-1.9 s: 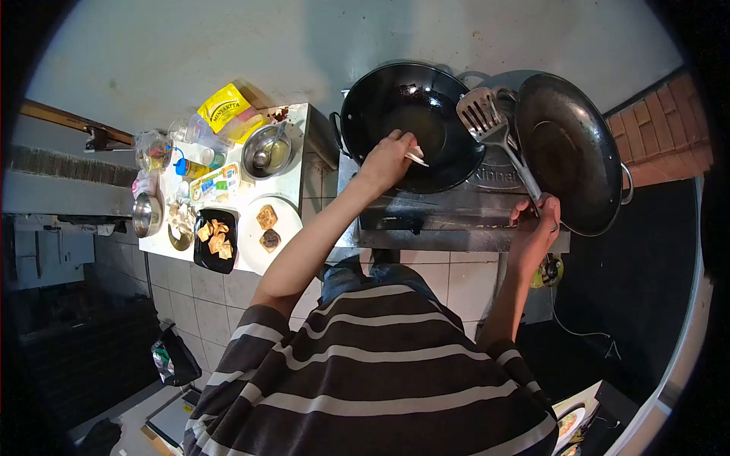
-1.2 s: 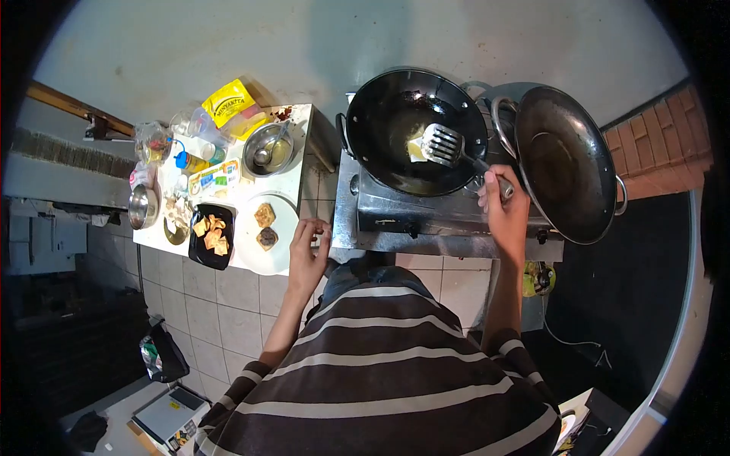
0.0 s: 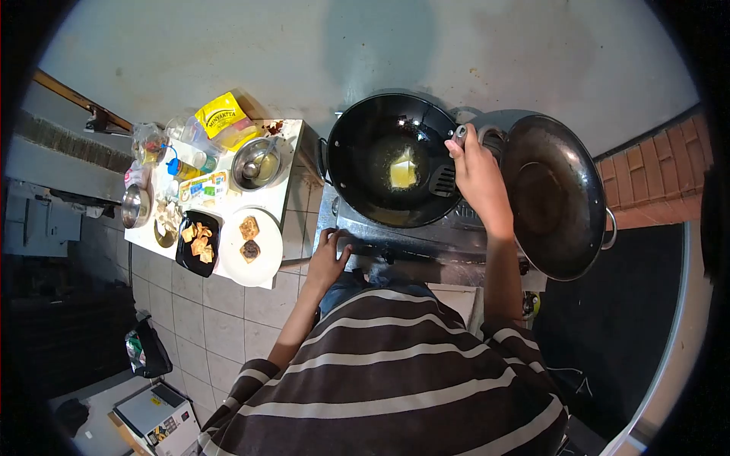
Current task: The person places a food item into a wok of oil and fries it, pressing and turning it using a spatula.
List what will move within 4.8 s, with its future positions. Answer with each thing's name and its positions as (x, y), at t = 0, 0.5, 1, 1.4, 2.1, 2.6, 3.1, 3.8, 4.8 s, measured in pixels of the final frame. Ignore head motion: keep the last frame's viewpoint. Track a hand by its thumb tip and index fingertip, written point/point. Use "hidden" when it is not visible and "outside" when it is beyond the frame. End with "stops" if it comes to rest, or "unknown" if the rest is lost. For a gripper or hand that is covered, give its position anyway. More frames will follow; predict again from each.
slotted metal spatula: (447, 171) (436, 159) (438, 161) (437, 160) (435, 163) (431, 160) (437, 151) (436, 161) (429, 155)
pale folded dough wrapper: (403, 173) (403, 173) (403, 173) (403, 173) (403, 173) (403, 173) (403, 173) (403, 173) (395, 159)
left hand: (350, 244)/(341, 230) (360, 255)/(339, 230) (363, 257)/(338, 233) stops
right hand: (451, 138)/(464, 128) (440, 133)/(449, 121) (440, 129)/(448, 118) (439, 132)/(445, 121) (438, 132)/(445, 122) (435, 128)/(442, 122) (438, 125)/(445, 119) (441, 130)/(447, 126) (440, 128)/(445, 129)

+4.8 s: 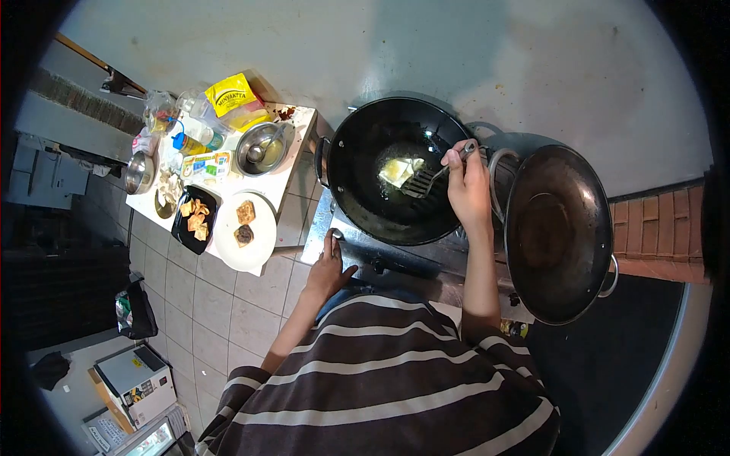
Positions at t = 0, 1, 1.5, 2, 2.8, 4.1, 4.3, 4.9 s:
slotted metal spatula: (435, 176) (435, 169) (435, 179) (436, 181) (411, 149) (440, 188) (436, 183) (434, 189)
pale folded dough wrapper: (399, 171) (389, 160) (391, 160) (391, 160) (391, 167) (396, 171) stops
right hand: (452, 148)/(456, 149) (453, 146)/(458, 147) (449, 149)/(456, 150) (451, 152)/(457, 154) (421, 119)/(429, 123) (450, 154)/(461, 147) (452, 153)/(463, 143) (452, 154)/(457, 154)

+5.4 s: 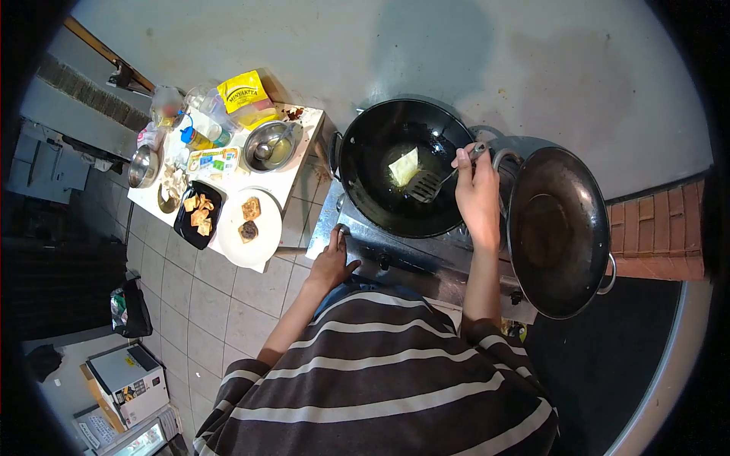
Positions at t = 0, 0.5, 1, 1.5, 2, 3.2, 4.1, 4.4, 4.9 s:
slotted metal spatula: (441, 180) (444, 185) (440, 182) (447, 185) (445, 180) (456, 176) (435, 133) (425, 132) (432, 163)
right hand: (461, 148)/(463, 151) (460, 150)/(466, 152) (463, 154)/(466, 157) (463, 155)/(467, 157) (467, 154)/(469, 158) (468, 158)/(470, 158) (450, 139)/(449, 130) (442, 152)/(432, 138) (455, 183)/(445, 171)

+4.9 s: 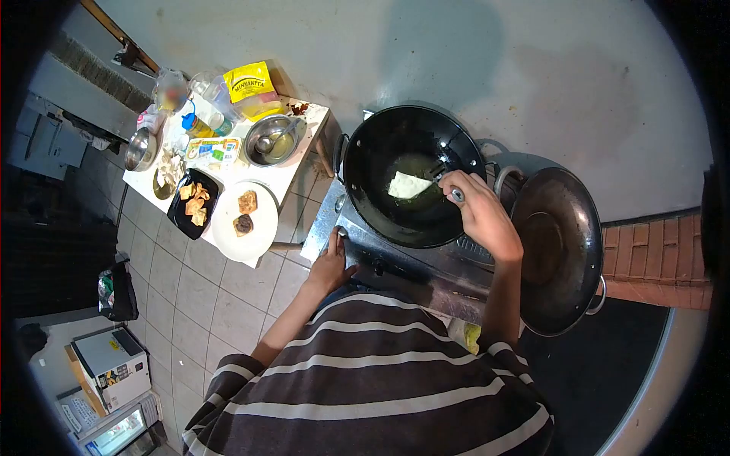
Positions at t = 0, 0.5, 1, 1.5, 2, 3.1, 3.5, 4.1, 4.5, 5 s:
slotted metal spatula: (440, 177) (454, 183) (459, 187) (450, 178) (448, 164) (447, 189) (446, 199) (450, 196) (427, 205) (451, 197)
pale folded dough wrapper: (407, 186) (408, 183) (408, 184) (401, 173) (398, 176) (406, 176) (406, 176) (406, 176) (406, 176) (418, 171)
right hand: (462, 198)/(453, 187) (467, 178)/(470, 175) (476, 168)/(479, 167) (484, 162)/(481, 161) (477, 154)/(476, 154) (469, 165)/(471, 167) (465, 176)/(469, 179) (474, 172)/(476, 176) (467, 172)/(464, 175) (479, 170)/(481, 175)

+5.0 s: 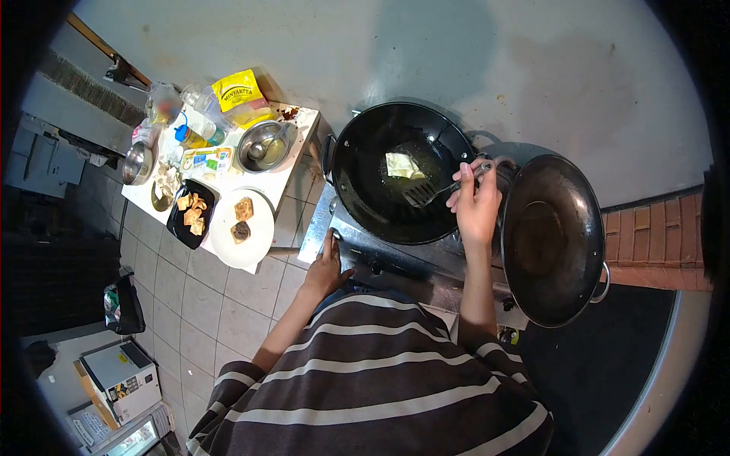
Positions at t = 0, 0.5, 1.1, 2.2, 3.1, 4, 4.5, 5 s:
right hand: (466, 162)/(469, 167) (451, 163)/(460, 162) (458, 150)/(469, 152) (455, 161)/(462, 160) (455, 165)/(462, 166) (454, 166)/(461, 167) (454, 166)/(460, 170) (460, 165)/(463, 171)

